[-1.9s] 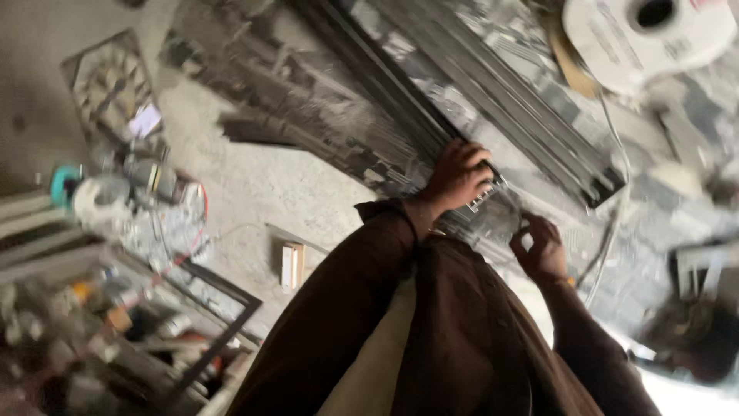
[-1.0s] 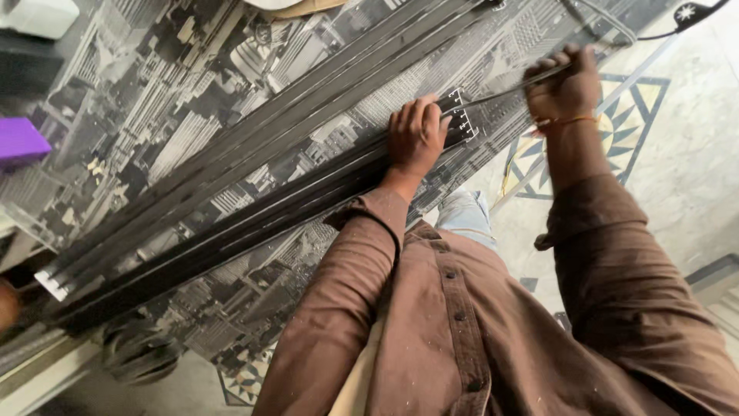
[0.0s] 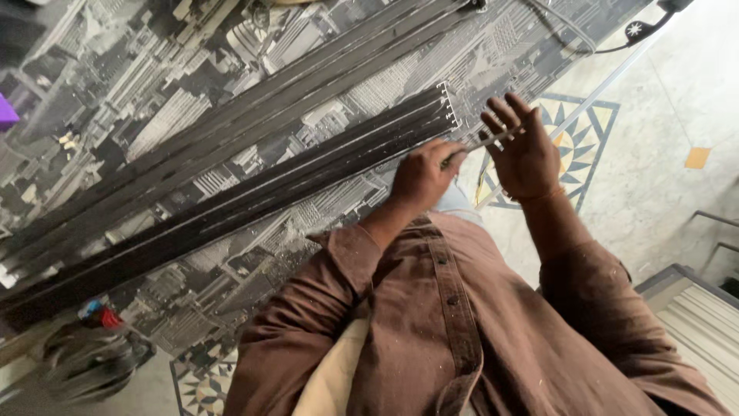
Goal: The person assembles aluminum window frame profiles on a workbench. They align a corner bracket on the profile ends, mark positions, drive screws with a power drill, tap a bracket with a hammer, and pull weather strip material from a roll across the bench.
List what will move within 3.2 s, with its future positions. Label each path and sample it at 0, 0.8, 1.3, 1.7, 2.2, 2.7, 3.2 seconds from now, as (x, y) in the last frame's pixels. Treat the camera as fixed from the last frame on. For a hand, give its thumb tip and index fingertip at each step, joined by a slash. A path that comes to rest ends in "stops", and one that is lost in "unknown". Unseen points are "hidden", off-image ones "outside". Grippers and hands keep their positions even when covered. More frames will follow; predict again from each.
bundle of black aluminum profiles: (237, 206) (237, 206) (237, 206) (244, 206) (243, 204) (239, 206) (259, 198)
thin grey weather strip: (483, 141) (459, 98) (437, 79) (436, 87) (434, 86) (435, 87) hidden
left hand: (465, 157)/(462, 147) (466, 100)/(453, 96) (435, 85)/(427, 80) (431, 97)/(425, 95) (428, 96)/(419, 94) (418, 100)/(415, 95) (296, 161)/(290, 155)
right hand: (537, 113)/(506, 97) (487, 111)/(478, 67) (450, 77)/(442, 76) (442, 90)/(439, 83) (443, 83)/(440, 80) (447, 92)/(440, 84) (433, 103)/(446, 82)

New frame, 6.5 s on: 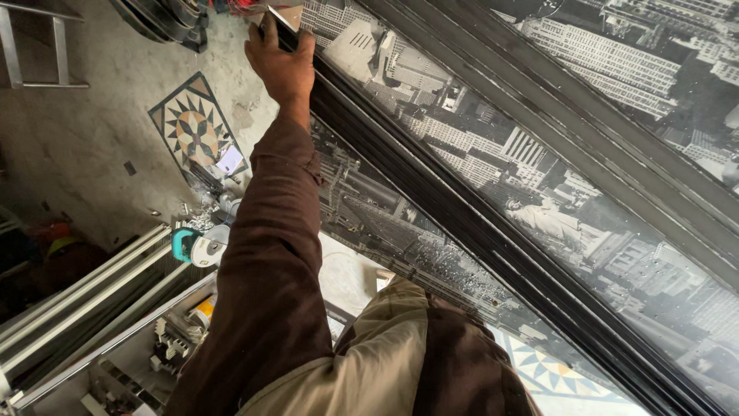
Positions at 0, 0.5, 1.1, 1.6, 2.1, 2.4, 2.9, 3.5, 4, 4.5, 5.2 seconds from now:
bundle of black aluminum profiles: (491, 231) (493, 241) (496, 242) (518, 269) (519, 285) (533, 287) (523, 278) (541, 289) (541, 289) (541, 289) (519, 257)
thin grey weather strip: hidden hidden hidden hidden outside outside outside outside outside outside (669, 411)
left hand: (308, 26)/(265, 3) (309, 29)/(278, 9) (309, 19)/(279, 4) (631, 355)/(664, 343) outside/(667, 409) outside outside outside outside outside (656, 407)/(665, 410)

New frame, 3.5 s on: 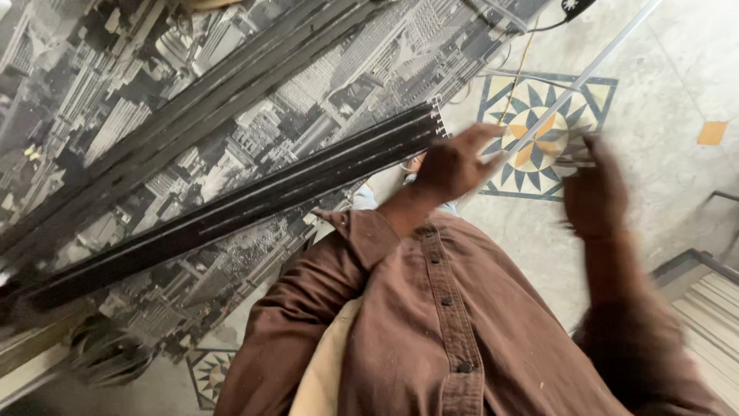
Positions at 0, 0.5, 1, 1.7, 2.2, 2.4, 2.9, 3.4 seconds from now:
thin grey weather strip: (543, 116) (488, 157) (470, 158) (430, 124) (427, 118) (427, 116) (431, 116) hidden
left hand: (496, 159)/(495, 134) (457, 179)/(452, 177) (434, 174)/(435, 173) (421, 134)/(422, 129) (423, 128)/(413, 127) (419, 126)/(412, 125) (415, 129)/(411, 125) (295, 180)/(290, 186)
right hand: (604, 153)/(584, 133) (525, 132)/(508, 120) (538, 122)/(540, 119) (438, 128)/(434, 121) (436, 120)/(435, 112) (434, 119)/(434, 113) (435, 126)/(436, 119) (437, 122)/(443, 112)

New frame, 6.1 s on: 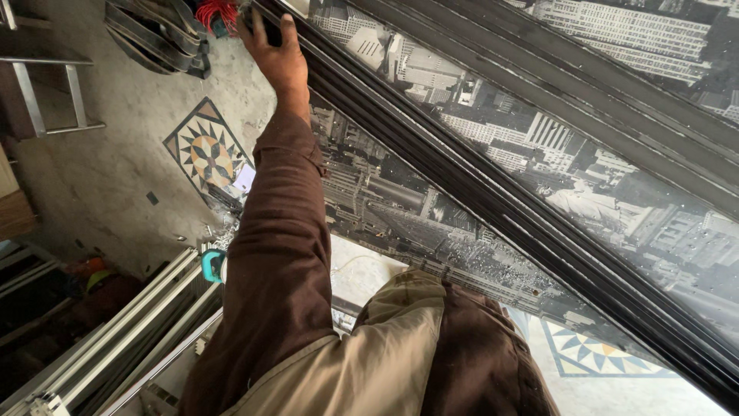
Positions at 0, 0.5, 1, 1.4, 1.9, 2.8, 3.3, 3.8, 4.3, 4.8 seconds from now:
bundle of black aluminum profiles: (491, 196) (494, 195) (477, 211) (537, 237) (564, 256) (586, 273) (594, 277) stops
thin grey weather strip: hidden hidden hidden hidden outside outside outside outside (733, 403) (727, 389)
left hand: (286, 6)/outside (284, 3)/outside outside (676, 344)/(715, 348) outside outside outside outside/(682, 404) (719, 399)/(733, 397) (719, 388)/(723, 387)

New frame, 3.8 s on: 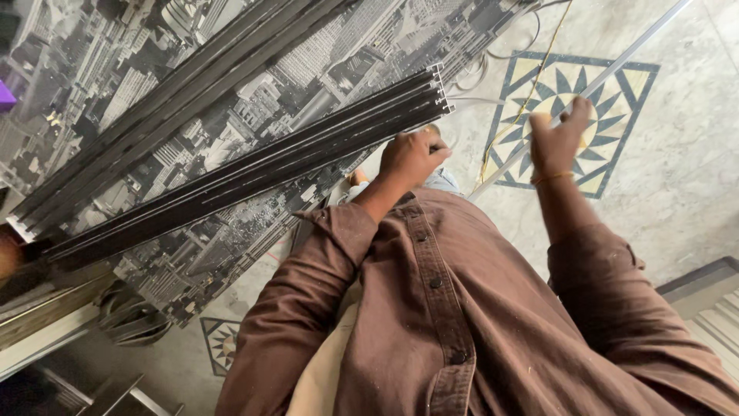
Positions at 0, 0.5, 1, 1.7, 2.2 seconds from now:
thin grey weather strip: (497, 102) (445, 114) (437, 111) stops
left hand: (448, 152)/(442, 149) (438, 122)/(437, 112) (431, 118)/(424, 116) (424, 111)/(417, 115) (407, 113)/(401, 122)
right hand: (529, 113)/(565, 85) (456, 117)/(450, 112) (445, 112)/(442, 104) (444, 104)/(447, 96) (435, 117)/(448, 100)

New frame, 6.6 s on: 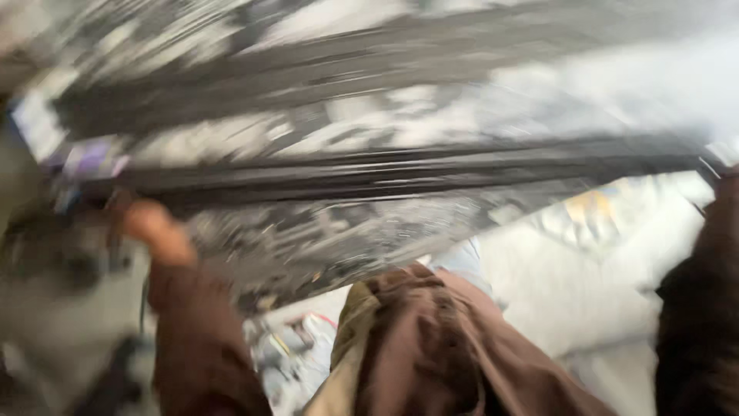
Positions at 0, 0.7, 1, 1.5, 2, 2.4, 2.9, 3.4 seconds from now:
bundle of black aluminum profiles: (404, 173) (364, 176) (359, 159) (355, 164) (392, 164) (410, 166) stops
thin grey weather strip: hidden (678, 179) (727, 138) (588, 65) (646, 164) (687, 236) (610, 236) (521, 270)
left hand: (107, 189)/(74, 198) (647, 174)/(656, 154) (641, 167)/(636, 150) (667, 151)/(662, 139) (708, 169)/(696, 150) (678, 249)/(664, 235) (539, 254)/(529, 243) (498, 283)/(491, 283)

